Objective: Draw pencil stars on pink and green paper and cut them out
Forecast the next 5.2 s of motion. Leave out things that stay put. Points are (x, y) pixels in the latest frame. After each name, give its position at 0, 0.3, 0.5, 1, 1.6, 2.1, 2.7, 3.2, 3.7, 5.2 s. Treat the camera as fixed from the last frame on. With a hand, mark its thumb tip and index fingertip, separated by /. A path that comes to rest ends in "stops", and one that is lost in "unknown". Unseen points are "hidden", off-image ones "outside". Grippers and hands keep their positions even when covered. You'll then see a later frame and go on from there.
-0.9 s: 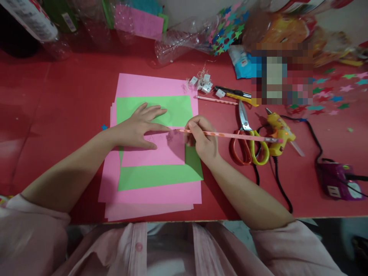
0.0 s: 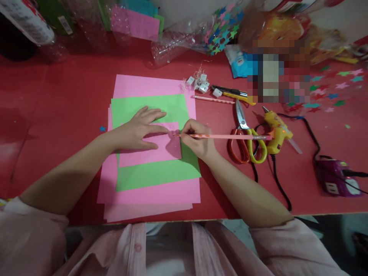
pink pencil with eraser: (224, 136) (223, 134) (223, 136) (220, 137) (225, 133) (223, 135) (218, 141) (223, 140) (223, 140) (190, 149)
small pink paper piece: (151, 146) (151, 146) (151, 146) (151, 146) (151, 146) (151, 146) (151, 146) (151, 146) (151, 146) (158, 141)
left hand: (158, 146)/(169, 134) (158, 146)/(170, 134) (158, 146)/(169, 134) (158, 145)/(169, 133) (158, 145)/(171, 134) (158, 145)/(170, 134) (159, 146)/(169, 131) (159, 147)/(169, 131) (159, 146)/(169, 131) (147, 131)/(157, 112)
right hand: (183, 135)/(185, 137) (181, 137)/(183, 138) (182, 135)/(184, 137) (181, 132)/(185, 134) (185, 135)/(189, 137) (183, 135)/(185, 137) (179, 135)/(182, 137) (182, 133)/(187, 136) (183, 134)/(187, 137) (175, 140)/(167, 126)

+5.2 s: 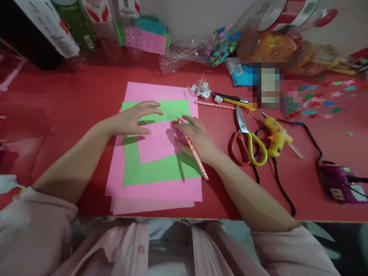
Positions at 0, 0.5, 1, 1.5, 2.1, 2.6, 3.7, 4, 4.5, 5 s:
pink pencil with eraser: (193, 150) (225, 139) (212, 139) (208, 146) (206, 144) (205, 145) (209, 145) (204, 148) (204, 151) (210, 148)
small pink paper piece: (163, 141) (178, 135) (185, 140) stops
left hand: (153, 132)/(162, 115) (165, 150)/(172, 126) (164, 150)/(175, 131) (163, 149)/(173, 130) stops
right hand: (178, 141)/(172, 128) (186, 125)/(180, 137) (175, 140)/(177, 140) (173, 144)/(174, 146) (171, 145)/(174, 148) (170, 140)/(176, 143) (172, 145)/(177, 146) (169, 144)/(174, 147) (168, 144)/(173, 147) (173, 141)/(179, 144)

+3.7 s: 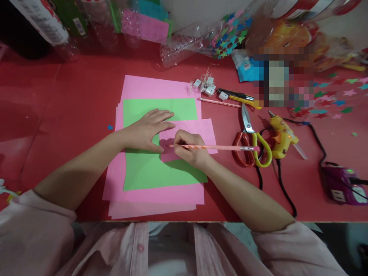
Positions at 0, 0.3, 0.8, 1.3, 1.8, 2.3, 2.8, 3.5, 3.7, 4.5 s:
pink pencil with eraser: (214, 147) (209, 151) (208, 153) (215, 151) (212, 155) (208, 158) (227, 134) (215, 146) stops
right hand: (174, 146)/(179, 148) (171, 145)/(176, 148) (169, 145)/(175, 148) (174, 141)/(181, 145) (172, 145)/(178, 149) (170, 150)/(173, 153) (183, 130)/(187, 134) (177, 144)/(180, 146) (177, 144)/(179, 147) (176, 138)/(181, 142)

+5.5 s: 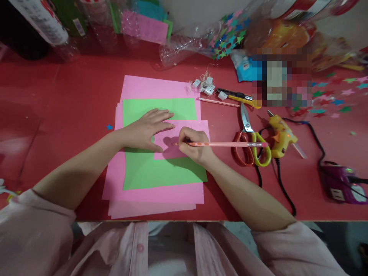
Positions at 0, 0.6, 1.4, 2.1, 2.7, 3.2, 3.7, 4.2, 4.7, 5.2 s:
pink pencil with eraser: (220, 144) (211, 149) (212, 152) (217, 152) (213, 158) (220, 146) (214, 150) (218, 143) stops
small pink paper piece: (181, 140) (181, 140) (181, 140) (181, 140) (181, 140) (181, 140) (172, 140) stops
right hand: (181, 143)/(184, 145) (174, 144)/(177, 146) (175, 143)/(179, 145) (179, 141)/(184, 144) (176, 149)/(178, 150) (178, 136)/(182, 142) (179, 143)/(180, 141) (178, 144)/(180, 145) (177, 139)/(181, 142) (178, 140)/(184, 142)

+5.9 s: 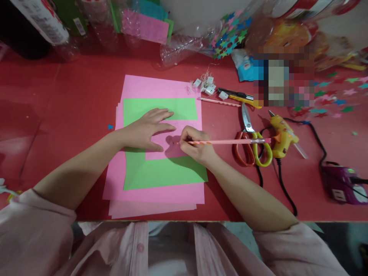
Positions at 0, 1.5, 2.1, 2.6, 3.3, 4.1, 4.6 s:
pink pencil with eraser: (223, 142) (221, 148) (217, 153) (216, 154) (218, 145) (220, 141) (221, 152)
right hand: (181, 142)/(186, 143) (181, 140)/(186, 143) (178, 145)/(183, 147) (177, 148)/(179, 149) (177, 144)/(181, 147) (178, 141)/(183, 143) (180, 141)/(183, 140)

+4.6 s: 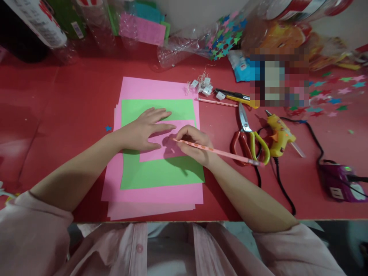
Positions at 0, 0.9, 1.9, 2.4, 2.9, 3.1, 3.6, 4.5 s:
pink pencil with eraser: (219, 152) (215, 140) (218, 140) (222, 138) (211, 144) (210, 146) (216, 146) (215, 151)

